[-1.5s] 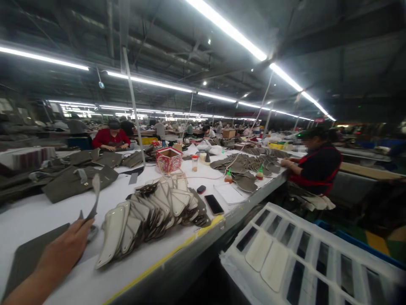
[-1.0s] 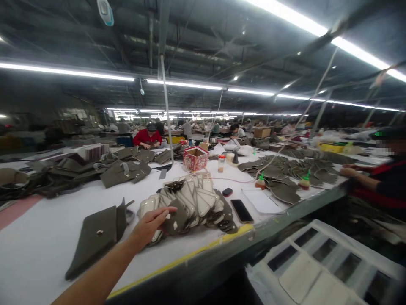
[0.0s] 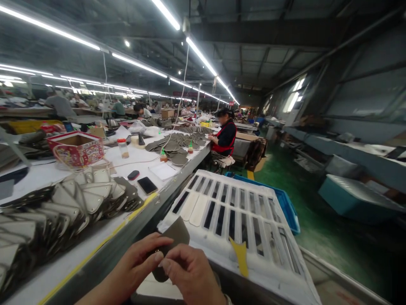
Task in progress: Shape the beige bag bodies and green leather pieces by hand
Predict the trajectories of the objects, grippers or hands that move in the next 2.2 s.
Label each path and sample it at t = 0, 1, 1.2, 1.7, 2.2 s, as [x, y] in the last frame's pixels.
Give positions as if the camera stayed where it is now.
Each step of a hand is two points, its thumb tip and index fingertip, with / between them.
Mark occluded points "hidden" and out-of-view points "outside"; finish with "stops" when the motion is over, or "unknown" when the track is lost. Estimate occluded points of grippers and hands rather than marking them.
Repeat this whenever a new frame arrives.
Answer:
oblong green leather panel with white tabs: [169, 248] [155, 262] [153, 266] [153, 266] [158, 259]
left hand: [162, 253]/[168, 244] [161, 271]/[161, 243] [159, 270]/[159, 256] [152, 252]/[158, 255] [154, 248]/[163, 247]
right hand: [164, 262]/[164, 270] [170, 271]/[159, 249] [172, 276]/[155, 253] [164, 269]/[155, 253] [178, 265]/[164, 245]

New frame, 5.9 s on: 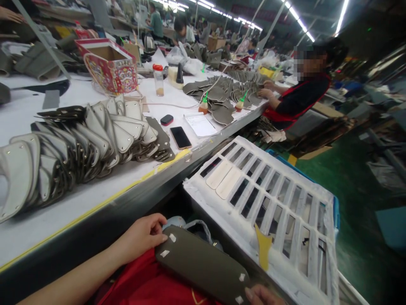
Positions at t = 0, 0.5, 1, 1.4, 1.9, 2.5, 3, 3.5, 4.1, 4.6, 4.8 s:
oblong green leather panel with white tabs: [202, 263] [201, 268] [211, 276] [198, 271] [203, 272] [200, 268] [204, 269] [199, 259] [198, 259] [194, 258] [193, 258]

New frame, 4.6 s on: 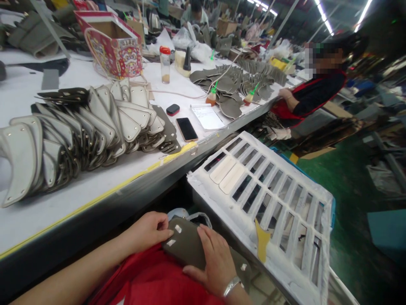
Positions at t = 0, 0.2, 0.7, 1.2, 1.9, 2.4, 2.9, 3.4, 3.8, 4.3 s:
oblong green leather panel with white tabs: [202, 251] [200, 251] [202, 252] [200, 255] [209, 262] [207, 258] [205, 258] [206, 261] [204, 261] [202, 262]
left hand: [172, 231]/[162, 233] [171, 233]/[163, 230] [170, 232]/[169, 225] [174, 230]/[179, 220] [190, 277]/[206, 238] [190, 274]/[203, 236] [190, 273]/[200, 231] [190, 252]/[198, 233] [192, 253]/[197, 235] [191, 243]/[195, 234]
right hand: [185, 269]/[198, 229] [185, 271]/[198, 230] [170, 260]/[183, 222] [180, 270]/[185, 234] [215, 294]/[223, 249] [211, 281]/[223, 248] [196, 241]/[205, 235] [195, 253]/[203, 236] [186, 278]/[198, 238] [189, 252]/[194, 235]

